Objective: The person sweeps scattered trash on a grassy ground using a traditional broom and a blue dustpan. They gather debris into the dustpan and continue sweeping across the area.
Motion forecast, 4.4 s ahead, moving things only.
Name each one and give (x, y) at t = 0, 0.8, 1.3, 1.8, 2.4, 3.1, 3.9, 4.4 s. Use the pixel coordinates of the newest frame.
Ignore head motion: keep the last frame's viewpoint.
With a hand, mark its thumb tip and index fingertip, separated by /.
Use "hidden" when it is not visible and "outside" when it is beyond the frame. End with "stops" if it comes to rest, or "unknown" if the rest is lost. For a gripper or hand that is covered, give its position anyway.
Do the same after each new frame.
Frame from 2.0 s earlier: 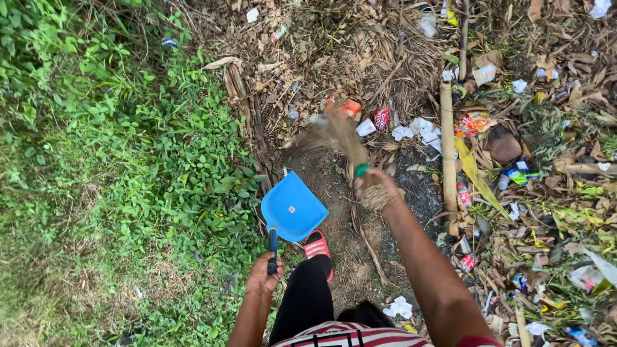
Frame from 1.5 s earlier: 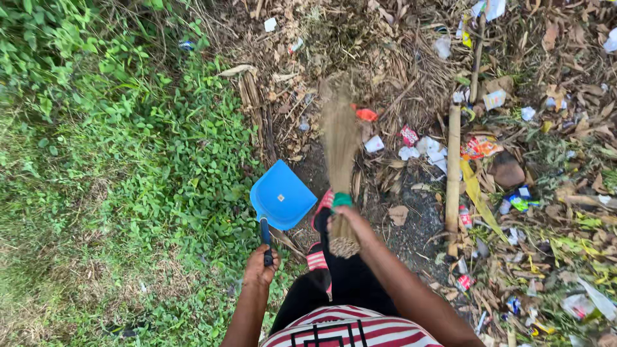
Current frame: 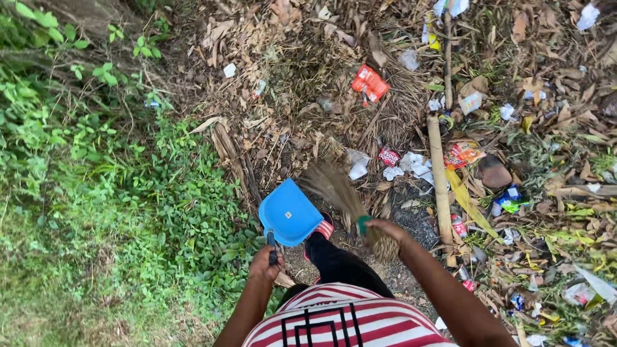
blue dustpan: (288, 215) (311, 175) (331, 178) (354, 184) (399, 215) (442, 285) (514, 296) (558, 220)
stick broom with green band: (351, 204) (399, 203) (397, 231) (410, 273) (424, 287) outside (503, 338) (598, 305)
crumpled white paper: (433, 317) (433, 317) (433, 317) (433, 317) (433, 317) outside (586, 285) (586, 285)
left hand: (274, 245)/(273, 245) (292, 199)/(293, 200) (307, 191)/(307, 192) (326, 193)/(325, 196) (363, 215)/(360, 216) (413, 276)/(409, 274) (479, 273)/(476, 272) (506, 229)/(501, 229)
right hand: (368, 223)/(364, 228) (395, 229)/(392, 231) (393, 253)/(385, 256) (380, 280)/(379, 286) (389, 320)/(389, 311) outside/(443, 346) (484, 336)/(475, 330) outside

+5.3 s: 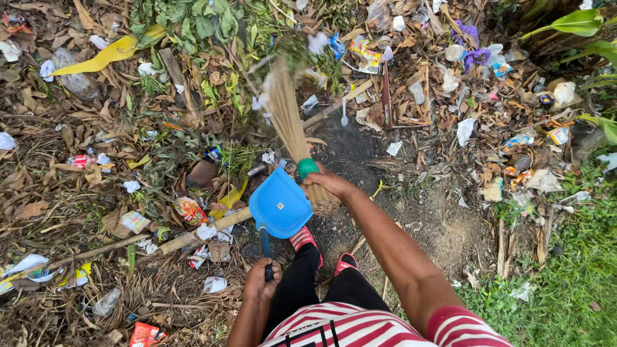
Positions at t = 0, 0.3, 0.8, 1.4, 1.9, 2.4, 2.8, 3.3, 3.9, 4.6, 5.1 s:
blue dustpan: (280, 206) (280, 197) (236, 181) (208, 195) (225, 210) (295, 179) (347, 157) (389, 136) (394, 110) (372, 129) (364, 126)
stick broom with green band: (295, 140) (264, 123) (325, 181) (347, 198) (295, 214) (431, 204) (475, 188) (437, 108) (454, 85) (392, 30) (435, 117)
left hand: (270, 257)/(269, 259) (270, 242)/(270, 245) (234, 235)/(235, 237) (220, 241)/(220, 242) (238, 245)/(238, 246) (282, 221)/(282, 222) (326, 195)/(324, 196) (368, 165)/(366, 168) (373, 149)/(371, 151) (358, 174)/(357, 177) (350, 172)/(348, 173)
right hand: (307, 178)/(306, 167) (315, 195)/(306, 169) (330, 220)/(329, 216) (377, 251)/(376, 230) (361, 265)/(341, 238) (449, 260)/(445, 239) (466, 213)/(459, 218) (433, 146)/(423, 149) (460, 161)/(466, 142) (399, 92)/(401, 66) (435, 173)/(443, 152)

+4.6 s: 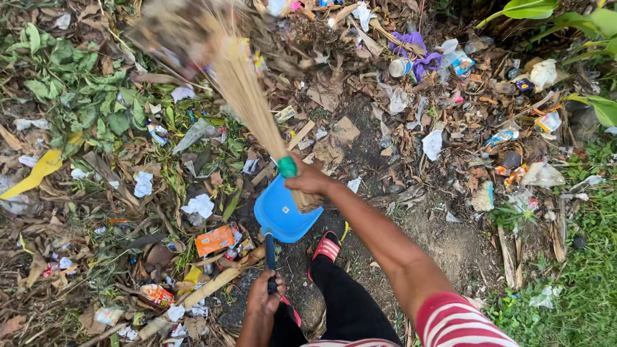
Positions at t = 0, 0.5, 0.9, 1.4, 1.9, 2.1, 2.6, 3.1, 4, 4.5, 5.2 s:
blue dustpan: (285, 210) (276, 209) (272, 229) (266, 236) (263, 235) (260, 239) (260, 227) (291, 205) (323, 130) (317, 112) (314, 103)
stick broom with green band: (262, 120) (334, 202) (313, 221) (327, 203) (308, 222) (265, 218) (300, 204) (378, 211) (448, 188) (360, 73) (343, 79)
left hand: (273, 269)/(273, 271) (265, 267)/(265, 267) (267, 279)/(267, 280) (262, 284)/(264, 286) (262, 281)/(262, 282) (261, 281)/(262, 282) (259, 274)/(259, 275) (280, 247)/(281, 250) (308, 178)/(308, 181) (307, 147)/(306, 148) (311, 135)/(309, 138)
right hand: (285, 185)/(289, 150) (339, 272)/(351, 240) (305, 258)/(305, 262) (320, 241)/(323, 238) (312, 272)/(316, 256) (275, 259)/(275, 242) (305, 254)/(312, 234) (385, 275)/(392, 255) (438, 219)/(435, 218) (387, 145)/(389, 116) (368, 136)/(371, 125)

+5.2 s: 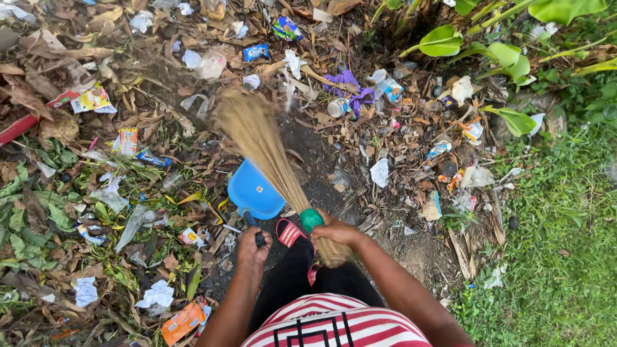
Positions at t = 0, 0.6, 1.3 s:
blue dustpan: (255, 192) (278, 166) (289, 152)
stick broom with green band: (280, 176) (390, 182) (405, 158)
left hand: (259, 227)/(258, 229) (271, 212)/(272, 213) (288, 193)/(288, 194)
right hand: (314, 236)/(315, 212) (386, 219)/(391, 200) (413, 209)/(421, 188)

